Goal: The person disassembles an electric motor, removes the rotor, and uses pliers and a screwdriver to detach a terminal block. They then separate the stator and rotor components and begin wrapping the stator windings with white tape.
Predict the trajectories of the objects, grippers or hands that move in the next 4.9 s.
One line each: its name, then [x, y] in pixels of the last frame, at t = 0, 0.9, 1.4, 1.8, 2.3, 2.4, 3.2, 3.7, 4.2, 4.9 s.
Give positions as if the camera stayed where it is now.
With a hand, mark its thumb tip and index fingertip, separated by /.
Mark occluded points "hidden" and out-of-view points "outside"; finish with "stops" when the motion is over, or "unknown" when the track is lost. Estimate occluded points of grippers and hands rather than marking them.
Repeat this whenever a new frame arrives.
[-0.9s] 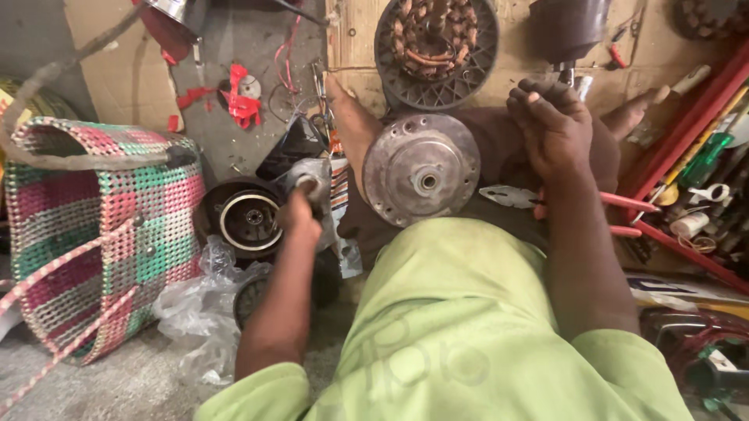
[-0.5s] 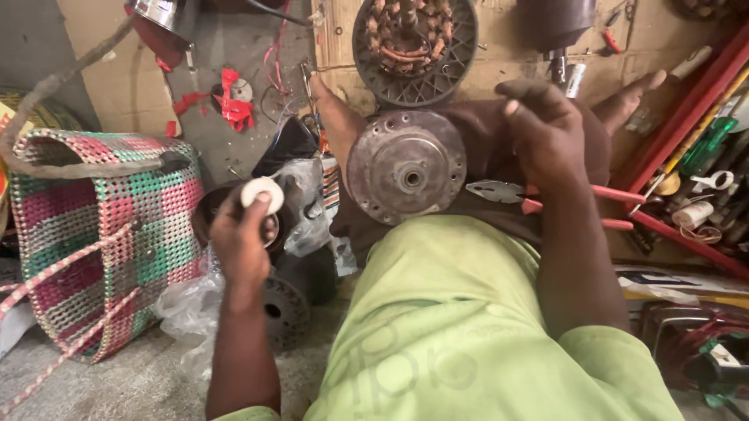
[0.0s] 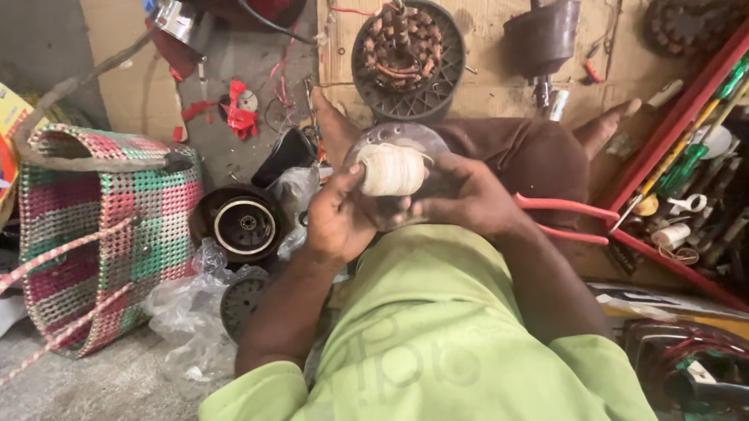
spool of white thread: [390, 171] [386, 184] [367, 189] [290, 216] [248, 219] [232, 222] [306, 239] hidden hidden hidden
length of white thread: hidden [438, 161] [489, 153] [506, 178] [461, 209] [429, 212] [458, 238] [686, 283] [522, 250] [499, 253]
left hand: [350, 166]/[392, 152] [394, 224]/[397, 150] [388, 216]/[364, 141] [304, 232]/[290, 188] [263, 232]/[238, 199] [249, 233]/[218, 203] [309, 249]/[298, 222] [377, 311]/[373, 305] [480, 268]/[510, 186] [446, 182]/[449, 182]
right hand: [418, 213]/[405, 158] [467, 170]/[461, 163] [570, 136]/[557, 134] outside/[748, 130] unknown

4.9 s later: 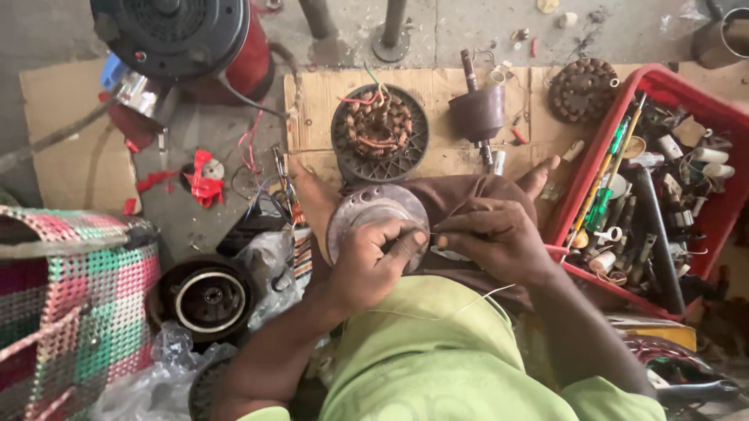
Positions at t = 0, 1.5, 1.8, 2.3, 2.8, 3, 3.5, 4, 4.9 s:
copper-wound stator with shaft and lead wires: [378, 123] [386, 123] [385, 122] [383, 121] [368, 128] [364, 127] [375, 127] [435, 249] [379, 129]
length of white thread: [480, 297] [416, 317] [412, 318] [414, 319] [507, 282] [498, 287] [486, 283] [505, 245] [490, 258]
left hand: [424, 237]/[426, 236] [378, 146]/[375, 135] [380, 147]/[377, 136] [375, 150]/[375, 135] [355, 126]/[353, 111] [352, 124]/[352, 112] [360, 118]/[350, 119] [396, 292]/[408, 244] [384, 129]/[379, 115]
right hand: [443, 244]/[438, 232] [397, 164]/[402, 160] [396, 159]/[401, 156] [403, 166]/[407, 164] [537, 412]/[527, 405] outside [576, 357]/[564, 350] [562, 237]/[553, 235] [492, 207]/[490, 207]

